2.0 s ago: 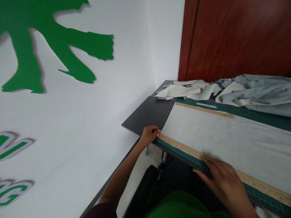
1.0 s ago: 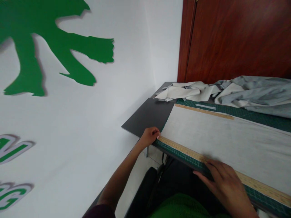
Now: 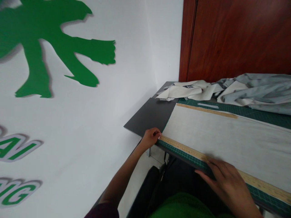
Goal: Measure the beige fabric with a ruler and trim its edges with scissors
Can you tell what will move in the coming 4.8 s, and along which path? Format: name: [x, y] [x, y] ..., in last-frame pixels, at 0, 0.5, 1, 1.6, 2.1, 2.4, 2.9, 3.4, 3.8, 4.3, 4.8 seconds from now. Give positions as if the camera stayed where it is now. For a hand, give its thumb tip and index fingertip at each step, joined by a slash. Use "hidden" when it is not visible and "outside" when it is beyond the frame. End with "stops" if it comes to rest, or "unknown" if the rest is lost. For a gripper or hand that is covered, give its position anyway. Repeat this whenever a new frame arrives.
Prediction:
pink tailor's chalk: [160, 137] [159, 138] [159, 136] [160, 137] [158, 141] [165, 140] [204, 152] [204, 147] [205, 145] [224, 147] [272, 154]
left hand: [160, 134]/[160, 136] [159, 135]/[159, 138] [160, 133]/[160, 135] [160, 134]/[161, 135] [159, 137]/[158, 139] [168, 136]/[164, 139] [206, 146]/[205, 149] [206, 142]/[204, 146] [208, 146]/[205, 139] [209, 149]/[210, 152] [207, 149]/[209, 153]
right hand: [201, 175]/[205, 163] [201, 174]/[204, 163] [200, 174]/[205, 163] [201, 174]/[204, 163] [201, 175]/[204, 164] [201, 175]/[204, 163] [199, 173]/[204, 161] [198, 156]/[204, 146] [210, 151]/[202, 144] [226, 150]/[219, 141] [267, 153]/[264, 151]

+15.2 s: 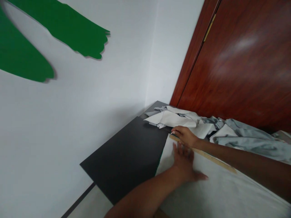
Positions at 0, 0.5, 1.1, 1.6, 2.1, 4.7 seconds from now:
pink tailor's chalk: [172, 133] hidden hidden hidden hidden [177, 176]
right hand: [170, 132]/[170, 132] [168, 137]/[166, 133] [168, 138]/[167, 134] [168, 137]/[167, 133] [169, 138]/[168, 134] [177, 175]/[173, 176]

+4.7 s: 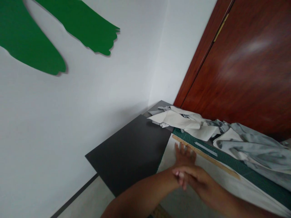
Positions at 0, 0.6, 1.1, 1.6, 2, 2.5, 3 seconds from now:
pink tailor's chalk: [179, 174] [174, 132] [173, 134] stops
right hand: [178, 173]/[174, 175] [171, 133]/[171, 132] [170, 135]/[169, 132] stops

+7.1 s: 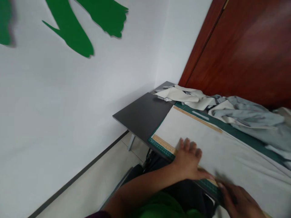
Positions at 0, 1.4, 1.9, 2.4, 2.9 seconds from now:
long wooden ruler: [210, 178] [218, 180] [217, 178] [217, 180] [221, 180]
left hand: [214, 180]/[199, 150] [206, 177]/[199, 168] [206, 174]/[199, 167] [206, 176]/[199, 166] [206, 177]/[203, 176]
right hand: [221, 191]/[217, 184] [259, 201]/[251, 200] [261, 208]/[260, 205] [252, 207]/[257, 205] [260, 208]/[260, 216]

